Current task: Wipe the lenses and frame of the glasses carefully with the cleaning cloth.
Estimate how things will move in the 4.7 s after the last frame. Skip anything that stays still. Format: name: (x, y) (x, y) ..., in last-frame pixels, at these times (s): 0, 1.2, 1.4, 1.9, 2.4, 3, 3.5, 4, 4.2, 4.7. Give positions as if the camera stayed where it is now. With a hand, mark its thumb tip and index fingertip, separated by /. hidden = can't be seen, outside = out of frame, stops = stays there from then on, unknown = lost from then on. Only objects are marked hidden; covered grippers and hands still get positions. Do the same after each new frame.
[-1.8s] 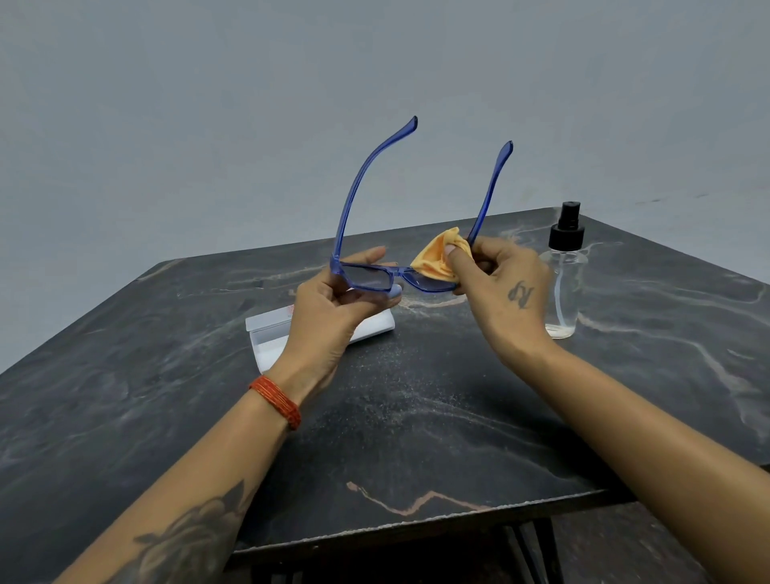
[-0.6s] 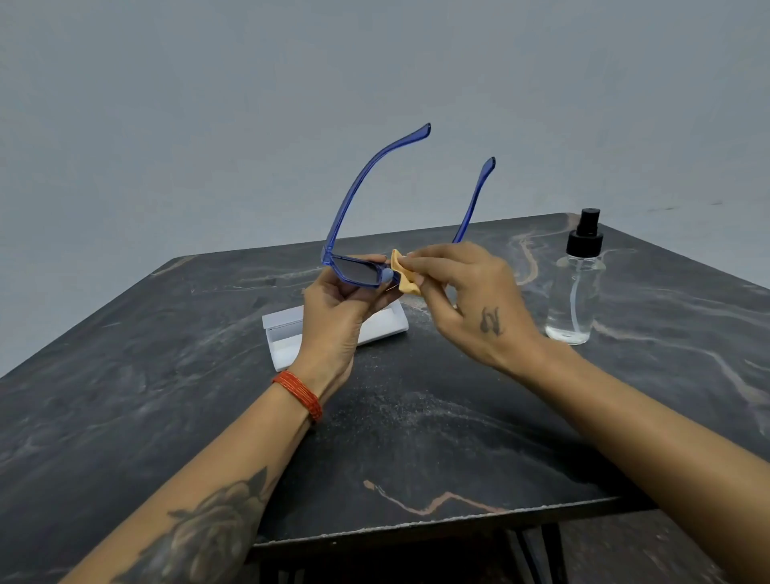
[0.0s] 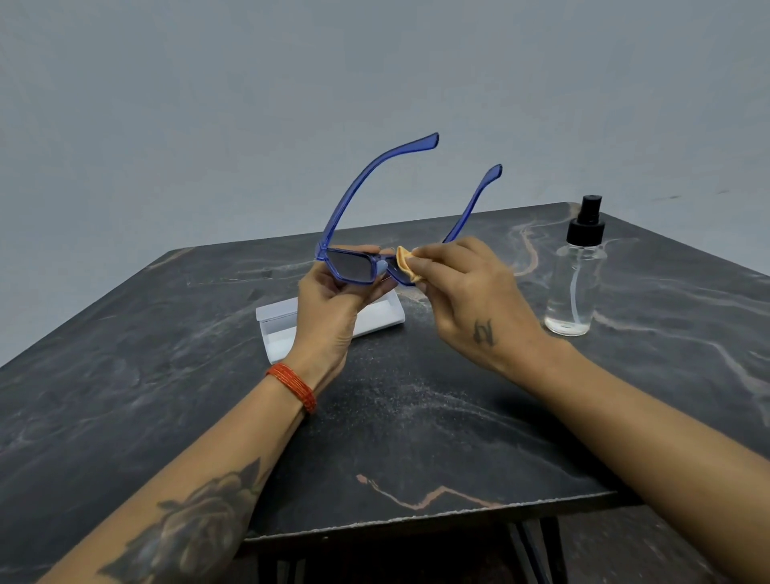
right hand: (426, 281)/(412, 259) (415, 287)/(400, 265) (416, 288)/(417, 273) (419, 288)/(404, 255) (418, 278)/(413, 260) (415, 281)/(409, 272) (416, 285)/(405, 275) (431, 281)/(415, 252) (437, 278)/(424, 266) (435, 276)/(409, 252)

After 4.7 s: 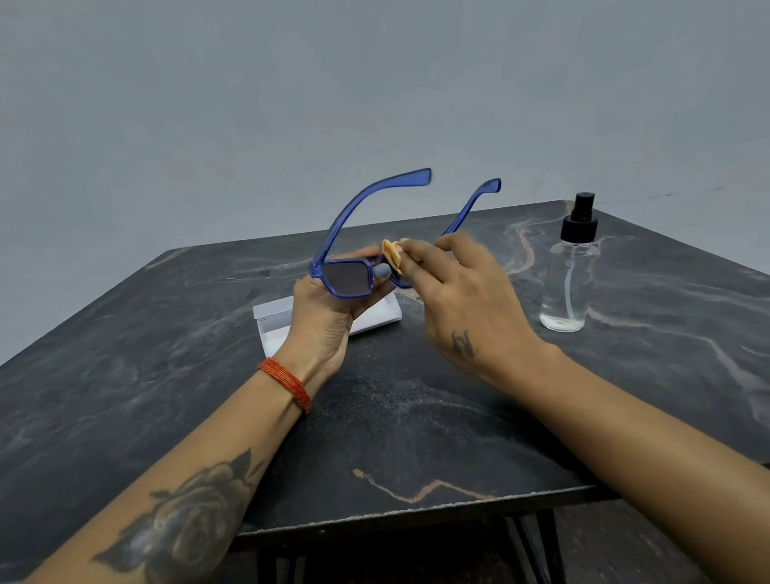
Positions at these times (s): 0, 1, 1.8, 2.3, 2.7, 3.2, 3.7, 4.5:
yellow cleaning cloth: (392, 255) (403, 256) (389, 263) (399, 272) (412, 272) (390, 266) (394, 265) (405, 277)
right hand: (430, 274)/(405, 250) (434, 270)/(416, 258) (426, 284)/(399, 268) (435, 281)/(412, 272) (441, 263)/(427, 274) (429, 280)/(396, 267) (428, 284)/(401, 264) (428, 285)/(422, 287)

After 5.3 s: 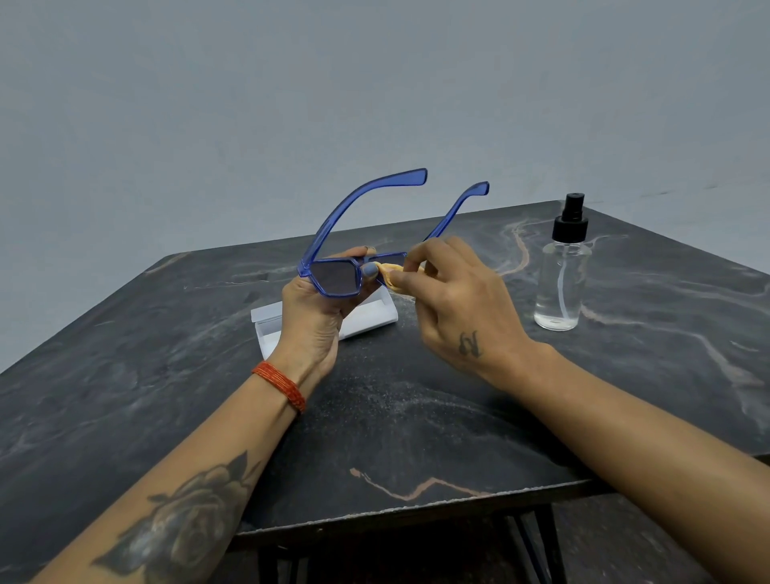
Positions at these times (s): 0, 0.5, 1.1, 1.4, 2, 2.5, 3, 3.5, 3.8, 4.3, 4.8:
yellow cleaning cloth: (391, 276) (399, 269) (386, 267) (389, 268) (387, 260) (406, 277) (393, 279) (396, 275) (394, 265) (392, 264) (404, 276)
left hand: (373, 269)/(368, 253) (374, 271)/(371, 254) (376, 269)/(373, 251) (376, 271)/(369, 254) (376, 271)/(373, 252) (372, 271)/(365, 253) (374, 270)/(365, 251) (381, 276)/(379, 255) (384, 275)/(377, 253) (391, 281)/(387, 260) (377, 274)/(375, 257)
right hand: (419, 283)/(397, 277) (431, 275)/(411, 277) (422, 279)/(386, 262) (420, 280)/(393, 266) (434, 277)/(402, 264) (436, 294)/(430, 280) (414, 286)/(396, 276) (413, 280)/(396, 270) (415, 267)/(396, 245) (426, 273)/(405, 264) (417, 277)/(424, 287)

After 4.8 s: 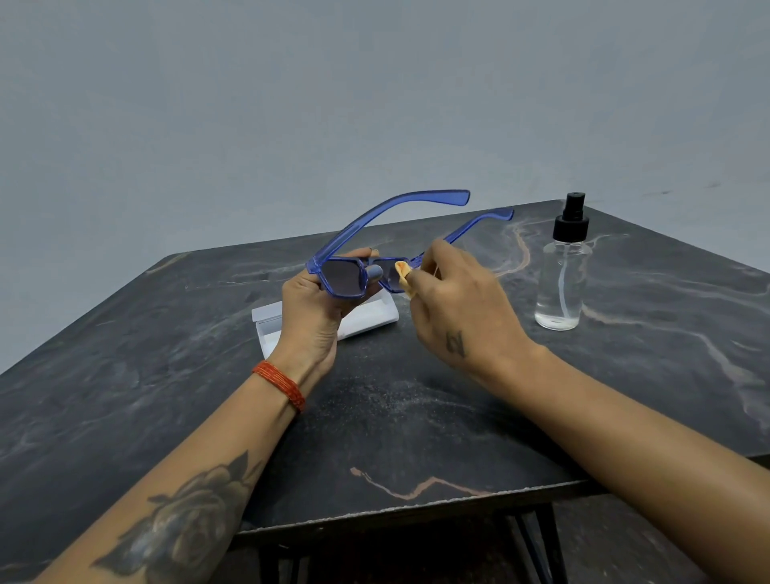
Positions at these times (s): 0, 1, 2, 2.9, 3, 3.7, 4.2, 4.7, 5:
blue sunglasses: (372, 263) (367, 260) (377, 252) (375, 253) (374, 251) (364, 250) (357, 248) stops
yellow cleaning cloth: (404, 275) (401, 261) (433, 244) (420, 240) (406, 229) (397, 227) (396, 246) (395, 238) (390, 247)
left hand: (377, 272)/(376, 255) (376, 269)/(370, 252) (383, 262)/(377, 254) (384, 260)/(380, 254) (382, 259)/(379, 252) (372, 258)/(369, 250) (367, 252)/(365, 248) stops
right hand: (418, 276)/(424, 285) (436, 270)/(420, 259) (447, 236)/(443, 227) (439, 242)/(427, 232) (423, 248)/(413, 227) (426, 232)/(407, 225) (416, 247)/(394, 248) (432, 258)/(385, 230) (429, 258)/(380, 246)

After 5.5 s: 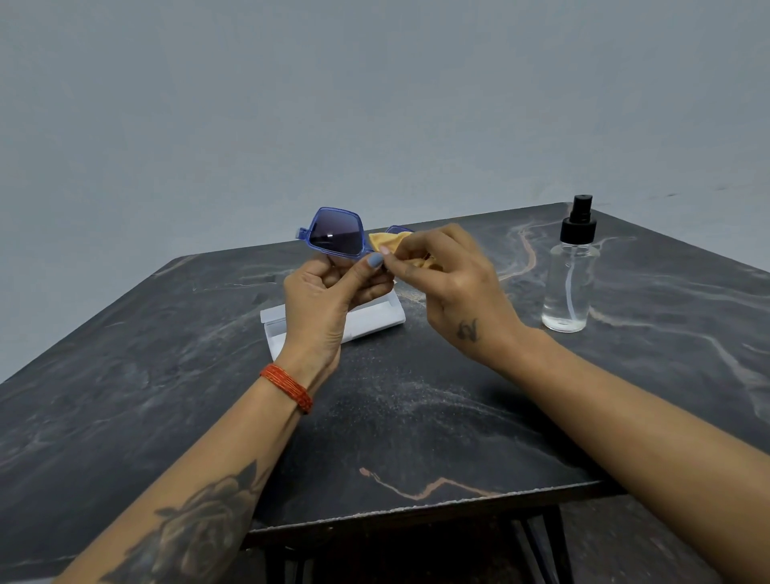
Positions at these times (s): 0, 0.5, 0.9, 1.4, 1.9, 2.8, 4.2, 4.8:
blue sunglasses: (367, 249) (370, 252) (367, 250) (368, 251) (360, 247) (362, 247) (375, 252) (383, 256)
yellow cleaning cloth: (393, 246) (406, 227) (394, 248) (395, 232) (413, 244) (414, 237) (408, 225) (394, 245)
left hand: (379, 257)/(375, 254) (378, 258)/(373, 261) (378, 258)/(375, 257) (379, 258)/(372, 261) (368, 252)/(364, 257) (372, 252)/(364, 261) (381, 261)/(376, 264) (389, 266)/(383, 268)
right hand: (427, 256)/(388, 243) (446, 263)/(406, 221) (430, 257)/(387, 247) (435, 262)/(390, 229) (438, 248)/(405, 251) (440, 247)/(410, 231) (445, 247)/(406, 214) (440, 247)/(402, 230)

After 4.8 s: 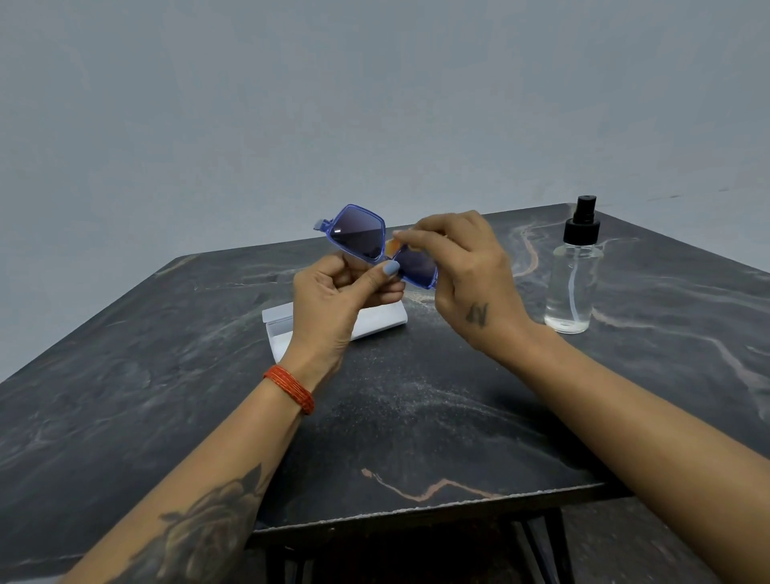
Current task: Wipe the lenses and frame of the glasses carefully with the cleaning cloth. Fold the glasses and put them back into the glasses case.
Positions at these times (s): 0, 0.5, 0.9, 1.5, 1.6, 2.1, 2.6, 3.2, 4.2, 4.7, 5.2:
blue sunglasses: (385, 256) (372, 249) (372, 248) (367, 247) (367, 247) (370, 249) (374, 251) (365, 247) (358, 248) (366, 252) (396, 263)
yellow cleaning cloth: (396, 246) (434, 253) (403, 248) (399, 256) (406, 251) (395, 258) (406, 229) (410, 242) (444, 337) (474, 345) (474, 345)
left hand: (391, 266)/(385, 269) (378, 258)/(368, 265) (376, 257)/(369, 262) (374, 255)/(367, 262) (374, 254)/(368, 261) (375, 256)/(367, 261) (381, 258)/(371, 266) (370, 253)/(363, 262) (365, 255)/(360, 253) (373, 261)/(367, 258) (353, 238)/(374, 237)
right hand: (442, 248)/(404, 231) (435, 250)/(429, 243) (433, 255)/(411, 251) (436, 267)/(410, 265) (443, 264)/(417, 259) (428, 265)/(406, 268) (434, 245)/(411, 233) (442, 251)/(422, 251) (477, 333)/(454, 339) (442, 244)/(434, 253) (447, 251)/(450, 234)

